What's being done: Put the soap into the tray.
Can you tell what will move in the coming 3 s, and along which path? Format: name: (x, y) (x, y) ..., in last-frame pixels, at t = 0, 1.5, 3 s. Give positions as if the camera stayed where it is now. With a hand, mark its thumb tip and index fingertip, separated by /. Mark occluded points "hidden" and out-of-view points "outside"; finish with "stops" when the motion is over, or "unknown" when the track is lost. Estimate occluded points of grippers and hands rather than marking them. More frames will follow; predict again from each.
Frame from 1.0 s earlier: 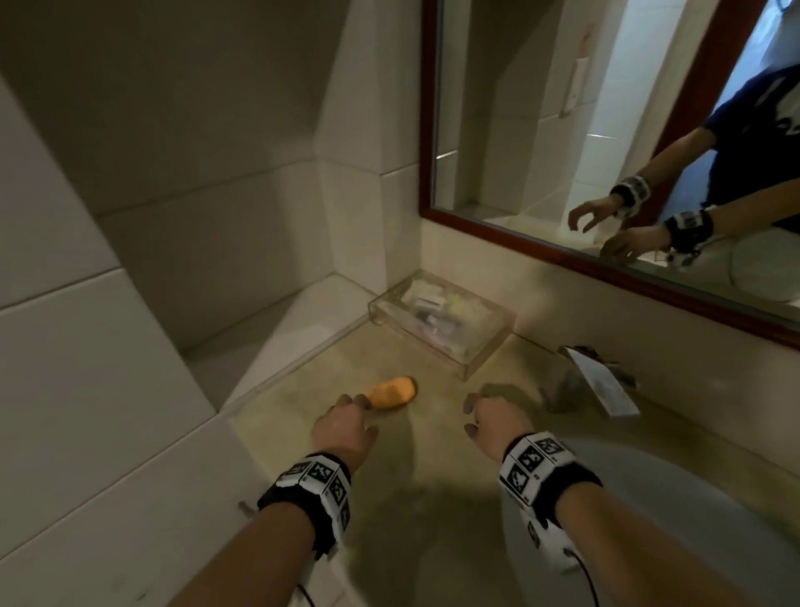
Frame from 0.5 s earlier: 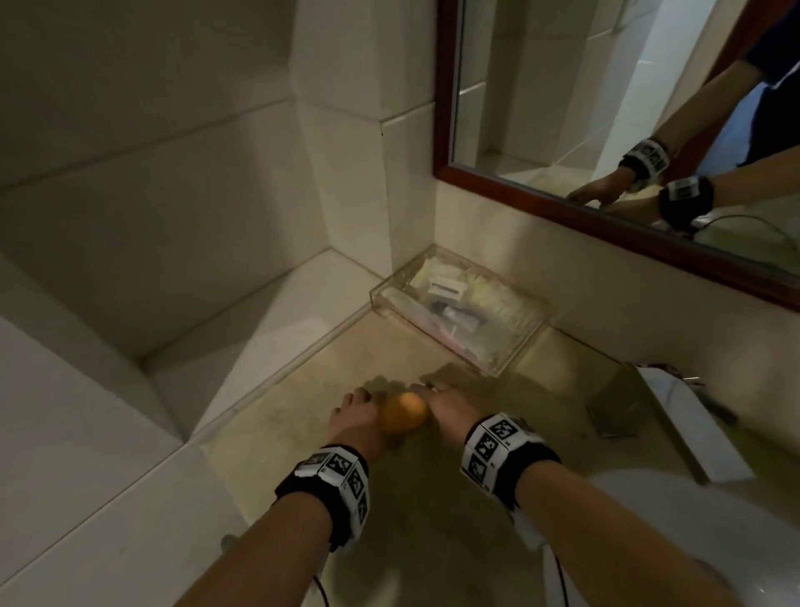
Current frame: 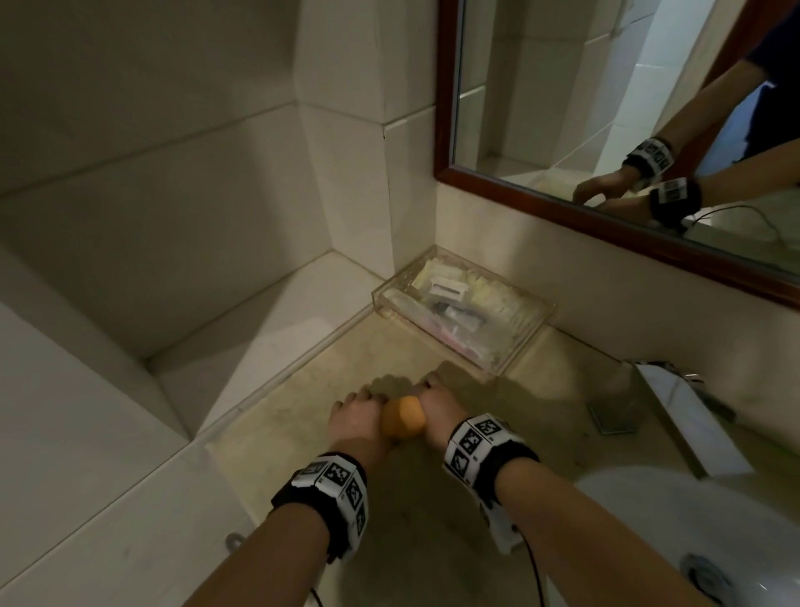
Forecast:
orange soap bar: (402, 417) outside outside
left hand: (397, 427)/(388, 395) outside outside
right hand: (417, 416)/(414, 396) outside outside

